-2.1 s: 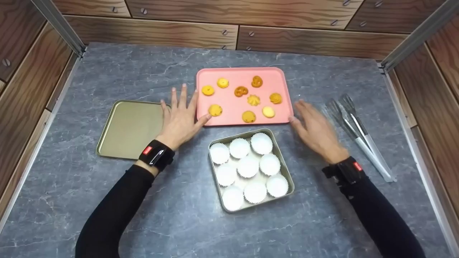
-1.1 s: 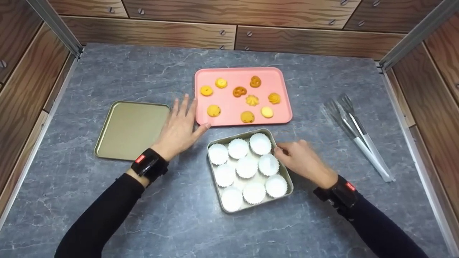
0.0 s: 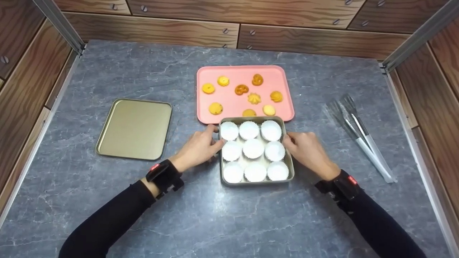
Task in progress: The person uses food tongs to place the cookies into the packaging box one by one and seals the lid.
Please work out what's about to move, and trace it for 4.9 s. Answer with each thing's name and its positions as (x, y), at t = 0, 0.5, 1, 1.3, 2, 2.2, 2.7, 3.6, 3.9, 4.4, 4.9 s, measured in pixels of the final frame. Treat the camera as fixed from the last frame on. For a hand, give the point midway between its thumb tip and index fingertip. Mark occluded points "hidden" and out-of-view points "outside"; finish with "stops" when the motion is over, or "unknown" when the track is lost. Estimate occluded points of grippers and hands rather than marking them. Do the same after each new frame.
square metal tin with paper cups: (255, 151) (252, 139) (253, 137) (253, 137) (256, 140) stops
pink tray: (245, 95) (244, 85) stops
metal food tongs: (363, 138) (363, 138) (363, 138) (363, 138) (363, 138) (364, 136) (364, 133) (310, 105) (295, 100) (289, 97) (289, 99)
flower-shaped swirl cookie: (254, 98) (254, 98) (254, 98) (254, 98) (254, 98) (254, 98) (254, 98) (254, 98) (254, 98) (254, 98) (256, 84)
left hand: (230, 140) (229, 127) (230, 126) (229, 126) (230, 131) stops
right hand: (292, 144) (290, 136) (289, 133) (288, 133) (363, 128) (361, 136) (360, 137) (310, 109) (293, 105) (289, 105) (287, 105)

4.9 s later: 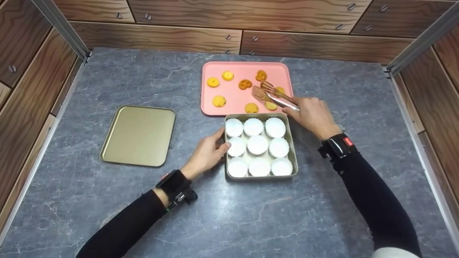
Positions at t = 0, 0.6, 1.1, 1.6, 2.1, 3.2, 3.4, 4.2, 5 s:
metal food tongs: (293, 105) (299, 108) (294, 124) (284, 133) (279, 133) (298, 119) (312, 112) stops
flower-shaped swirl cookie: (261, 92) (262, 89) (250, 104) (238, 122) (235, 127) (234, 131) stops
right hand: (291, 110) (296, 111) (291, 125) (284, 137) (279, 138) (295, 122) (308, 115) (313, 119) (311, 116)

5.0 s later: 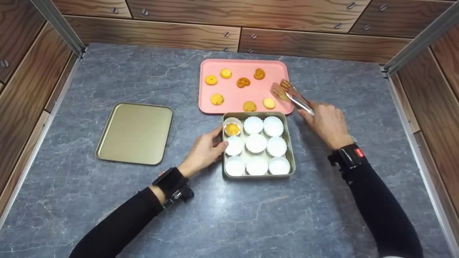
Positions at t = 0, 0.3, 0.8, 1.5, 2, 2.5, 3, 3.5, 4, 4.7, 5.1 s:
metal food tongs: (309, 110) (310, 110) (313, 116) (302, 133) (301, 135) (298, 135) (299, 134) (316, 116) (313, 117) (309, 117) (308, 118)
ridged golden cookie: (282, 90) (282, 90) (278, 91) (258, 116) (255, 123) (254, 124) stops
right hand: (308, 115) (308, 115) (308, 118) (302, 136) (299, 138) (296, 139) (297, 138) (313, 119) (310, 120) (307, 121) (306, 123)

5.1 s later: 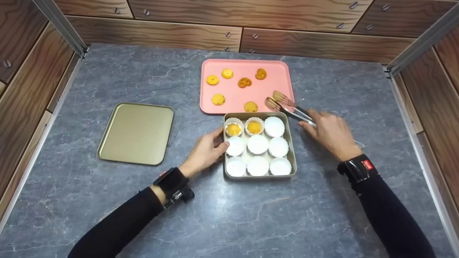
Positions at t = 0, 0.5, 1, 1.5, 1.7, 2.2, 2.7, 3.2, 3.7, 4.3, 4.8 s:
metal food tongs: (310, 118) (310, 119) (319, 117) (328, 132) (328, 136) (322, 137) (321, 137) (316, 127) (307, 104) (290, 88) (295, 87)
pale yellow round cookie: (275, 102) (276, 101) (279, 93) (278, 113) (276, 121) (273, 125) (272, 129) stops
brown pretzel cookie: (261, 75) (261, 75) (261, 75) (261, 75) (261, 75) (261, 75) (261, 75) (261, 75) (261, 75) (261, 75) (271, 74)
right hand: (308, 124) (307, 124) (316, 120) (322, 135) (321, 139) (316, 140) (313, 138) (312, 129) (304, 109) (290, 98) (297, 100)

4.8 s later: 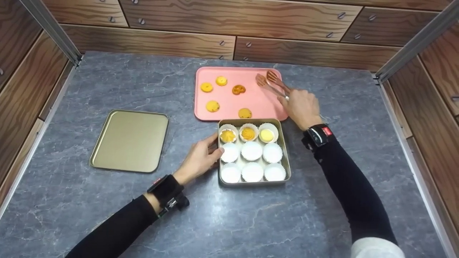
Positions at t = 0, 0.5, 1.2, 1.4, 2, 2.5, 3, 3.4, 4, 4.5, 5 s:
metal food tongs: (288, 94) (288, 95) (292, 98) (295, 102) (301, 112) (305, 117) (307, 118) (306, 123) (302, 133) (289, 148) (283, 152)
brown pretzel cookie: (264, 81) (264, 80) (267, 81) (268, 83) (271, 91) (272, 94) (271, 92) (264, 95) (254, 107) (239, 135) (232, 148)
right hand: (290, 106) (289, 105) (293, 106) (294, 108) (297, 112) (300, 118) (303, 120) (303, 122) (299, 135) (290, 151) (280, 156)

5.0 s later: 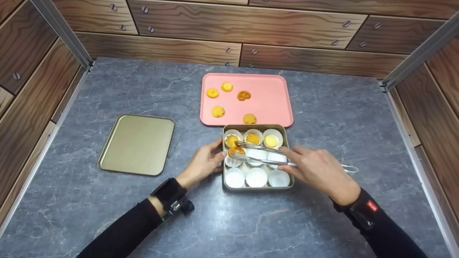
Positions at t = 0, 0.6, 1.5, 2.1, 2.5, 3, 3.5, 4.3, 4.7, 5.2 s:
metal food tongs: (287, 158) (283, 159) (296, 129) (288, 112) (282, 108) (279, 107) (276, 104) (281, 105) (283, 106) (286, 111)
right hand: (284, 162) (278, 163) (293, 131) (287, 119) (282, 115) (279, 115) (277, 113) (281, 112) (284, 113) (285, 118)

